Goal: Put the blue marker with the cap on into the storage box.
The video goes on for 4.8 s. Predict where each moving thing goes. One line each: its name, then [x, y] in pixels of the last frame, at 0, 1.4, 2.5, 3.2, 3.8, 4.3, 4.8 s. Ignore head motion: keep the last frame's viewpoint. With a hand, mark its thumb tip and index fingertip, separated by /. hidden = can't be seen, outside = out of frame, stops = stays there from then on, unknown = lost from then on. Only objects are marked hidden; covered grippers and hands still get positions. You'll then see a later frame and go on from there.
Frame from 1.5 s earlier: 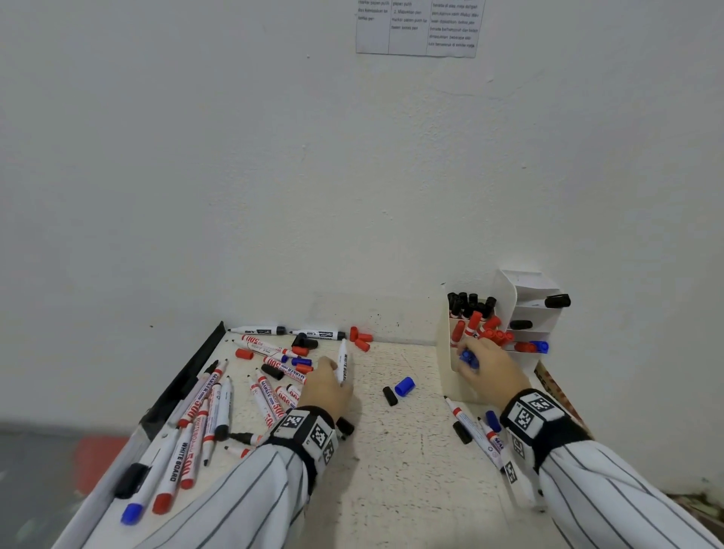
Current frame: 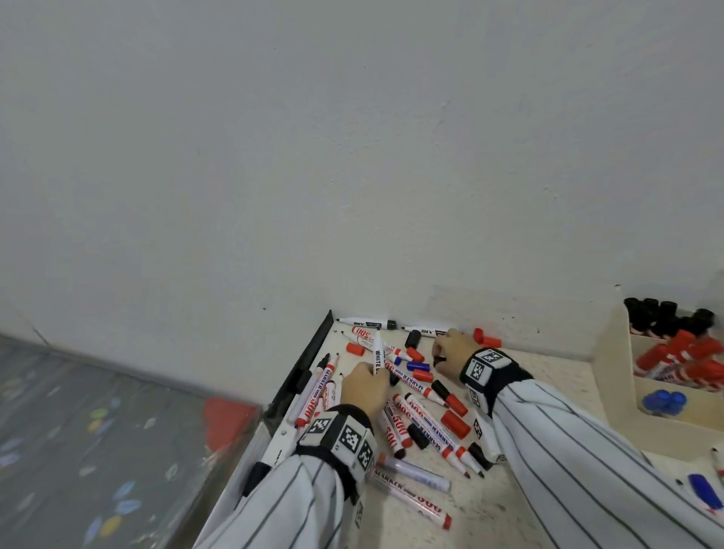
white marker with black label: [378, 353] [532, 442] [551, 452] [576, 460] [605, 473] [596, 464] outside
wide black cap: hidden [574, 432] [594, 445] [616, 457] [644, 470] [634, 452] outside
left hand: [383, 365]/[386, 370] [535, 448]/[541, 440] [576, 456]/[577, 473] [605, 466]/[589, 484] [652, 478]/[631, 512] [633, 464]/[633, 494] [458, 436]/[448, 426]
right hand: [438, 362]/[433, 352] [571, 406]/[575, 436] [599, 428]/[594, 439] [614, 427]/[639, 472] [648, 444]/[673, 489] [615, 421]/[641, 466] outside

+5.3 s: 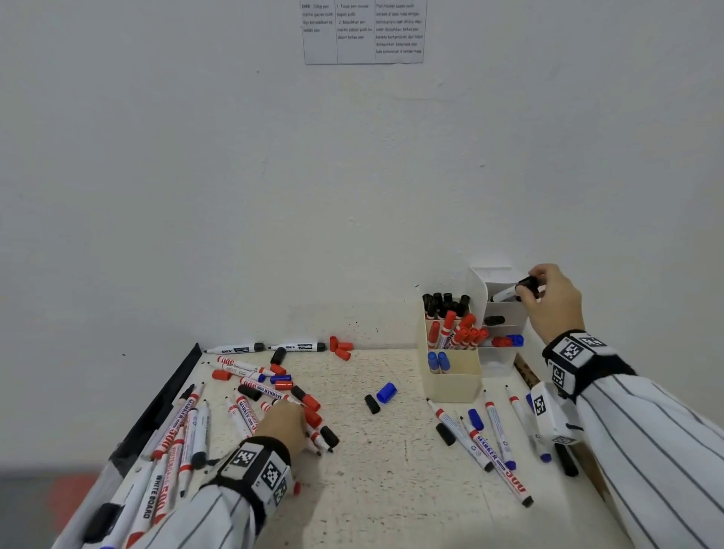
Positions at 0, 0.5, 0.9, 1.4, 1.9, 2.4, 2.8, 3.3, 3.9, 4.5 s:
white marker with black label: [510, 292] [498, 297] stops
wide black cap: [528, 285] [514, 295] stops
red marker: [303, 427] [294, 415] [285, 370] [246, 440] [258, 412] [291, 414] [301, 423] [307, 418] [449, 321] [439, 336]
red cap: hidden [319, 393] [319, 393] [319, 370] [318, 350] [306, 393] [314, 407] [316, 402] [460, 284] [438, 314]
red marker: [281, 485] [281, 485] [281, 485] [281, 485] [281, 485] [281, 485] [281, 485] [281, 485] [295, 489] [290, 477]
left hand: [299, 421]/[306, 417] [314, 421]/[315, 408] [287, 356]/[285, 354] [240, 390]/[243, 393] [261, 410]/[264, 393] [293, 413]/[296, 395] [308, 416]/[306, 442] [316, 411]/[326, 426] [287, 449]/[277, 447] [290, 464]/[290, 458]
right hand: [521, 287]/[529, 274] [526, 308]/[518, 286] [484, 281]/[474, 272] [326, 391]/[318, 375] [318, 358]/[315, 348] [302, 378]/[311, 394] [312, 376]/[326, 406] [309, 383]/[320, 402] [463, 281]/[458, 282] [446, 319]/[443, 310]

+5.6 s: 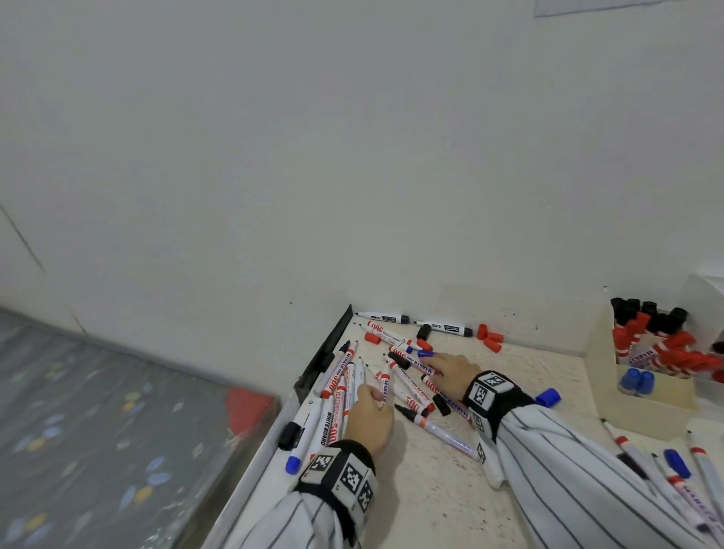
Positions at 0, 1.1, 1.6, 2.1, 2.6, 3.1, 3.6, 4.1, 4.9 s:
red marker: [382, 391] [451, 398] [484, 407] [494, 407] [683, 332] [656, 327] [646, 350] [636, 352] [647, 362]
red cap: hidden [479, 362] [496, 392] [519, 371] [717, 291] [688, 296] [665, 325] [642, 331] [661, 341]
marker with long black tip: [441, 434] [441, 434] [441, 434] [441, 434] [451, 451] [466, 405] stops
left hand: [388, 398]/[387, 396] [444, 413]/[449, 396] [484, 399]/[494, 425] [465, 391]/[475, 427] [457, 432]/[451, 430] [469, 422]/[468, 400] [476, 417]/[470, 394] stops
right hand: [430, 375]/[416, 357] [468, 363]/[470, 368] [487, 365]/[511, 398] [512, 357]/[519, 373] [722, 287]/[706, 284] [692, 296]/[675, 294] [665, 326]/[658, 313] [655, 340]/[636, 324] [678, 359]/[664, 362]

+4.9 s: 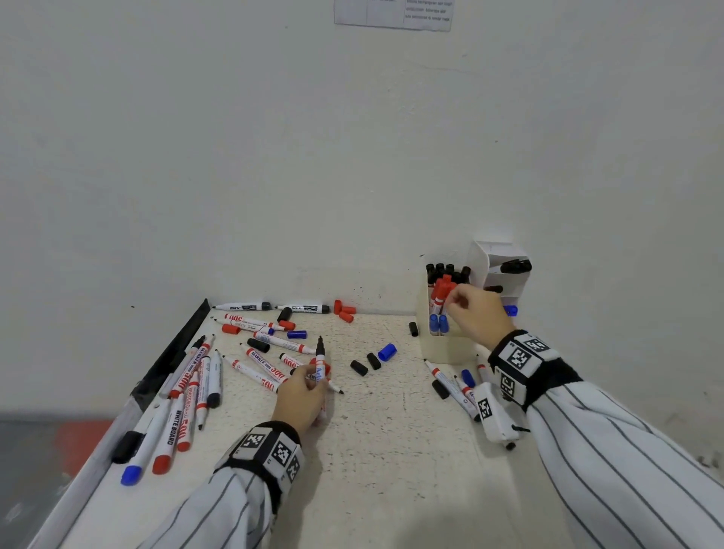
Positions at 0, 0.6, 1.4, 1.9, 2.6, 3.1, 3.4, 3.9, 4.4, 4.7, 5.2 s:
marker with long black tip: [320, 368] [322, 369] [339, 378] [342, 381] [341, 378] [348, 379] [351, 388] [409, 381] [478, 363] [537, 293] [493, 289]
long black cap: [545, 413] [545, 413] [466, 381] [415, 361] [392, 348] [376, 365] [381, 373] [431, 370] [499, 332] [573, 279] [509, 286]
black marker with red and blue label: [451, 388] [451, 388] [451, 388] [451, 388] [451, 388] [451, 388] [451, 388] [451, 388] [451, 388] [448, 366] [428, 357]
left hand: [325, 374]/[317, 362] [324, 376]/[318, 363] [338, 382]/[339, 370] [341, 383]/[350, 372] [337, 381]/[346, 367] [344, 382]/[354, 369] [360, 388]/[363, 375] [410, 372]/[418, 387] [473, 381]/[464, 375] [473, 411]/[463, 411] [426, 396]/[418, 380]
right hand: [453, 300]/[446, 304] [438, 399]/[440, 387] [533, 409]/[541, 397] [412, 363]/[402, 348] [388, 348]/[384, 336] [381, 361]/[379, 358] [382, 348]/[400, 378] [436, 346]/[441, 370] [497, 315]/[495, 324] [570, 275]/[569, 272] [511, 289]/[512, 281]

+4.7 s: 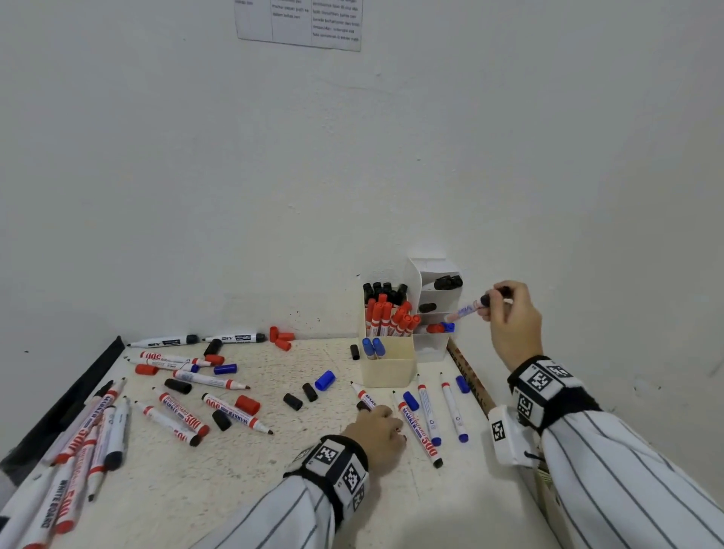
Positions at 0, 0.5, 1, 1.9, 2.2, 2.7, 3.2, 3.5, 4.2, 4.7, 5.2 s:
marker with long black tip: [465, 311] [427, 308] hidden hidden hidden hidden hidden hidden hidden hidden hidden
long black cap: [496, 295] [441, 304] [435, 307] stops
black marker with red and blue label: [369, 401] [352, 394] [336, 394] [259, 414] [268, 420] [262, 428] [261, 431] [261, 428] [273, 415] [356, 277] [363, 285]
small black cap: [363, 406] hidden hidden [327, 380] [311, 379] [306, 388] [298, 407] [301, 399] [304, 369] [391, 257] [383, 271]
black marker with red and blue label: [236, 413] [236, 413] [236, 413] [236, 413] [236, 413] [236, 413] [236, 413] [236, 413] [236, 413] [241, 402] [254, 394]
left hand: [410, 439]/[404, 438] [363, 427]/[357, 409] [341, 407]/[335, 396] [257, 425]/[260, 413] [265, 431]/[270, 413] [261, 432]/[268, 416] [263, 426]/[272, 412] [282, 422]/[290, 415] [294, 401]/[300, 402] [270, 422]/[277, 408] [279, 384]/[282, 379]
right hand: [494, 291]/[493, 288] [444, 307]/[445, 298] [426, 335]/[424, 333] [322, 387]/[319, 377] [313, 384]/[303, 373] [306, 389]/[306, 380] [293, 393]/[301, 412] [298, 371]/[311, 400] [296, 353]/[303, 369] [388, 252]/[384, 249] [381, 270]/[376, 266]

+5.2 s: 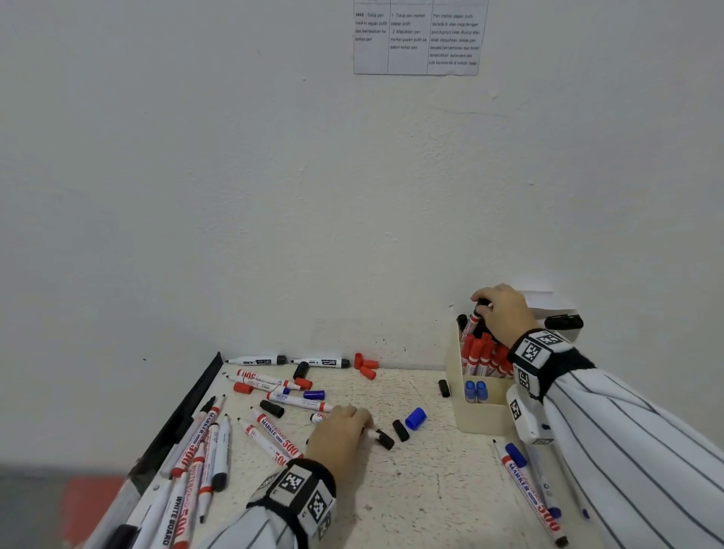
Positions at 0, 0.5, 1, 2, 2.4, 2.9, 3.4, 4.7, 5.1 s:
small black cap: [483, 303] [465, 327] hidden hidden hidden hidden hidden hidden hidden
black marker with red and blue label: [345, 427] [342, 386] [338, 431] [339, 462] [338, 472] [356, 449] [356, 439] [481, 305] [476, 301]
small black cap: [385, 439] [385, 439] [383, 440] [365, 431] [365, 442] [370, 424] [390, 392] [503, 280] [489, 275]
black marker with red label: [266, 445] [266, 445] [266, 445] [266, 445] [266, 445] [266, 445] [260, 437] [309, 411] [315, 402]
left hand: [375, 422]/[376, 415] [350, 372]/[348, 359] [334, 390]/[334, 387] [344, 457]/[345, 435] [350, 467]/[349, 447] [357, 427]/[369, 452] [294, 442]/[297, 428] [320, 425]/[302, 405] [324, 416]/[312, 396]
right hand: [482, 304]/[475, 298] [459, 329]/[461, 331] [380, 428]/[370, 416] [371, 430]/[359, 425] [356, 422]/[372, 451] [362, 395]/[376, 427] [385, 376]/[391, 399] [500, 281]/[493, 278] [496, 281]/[484, 275]

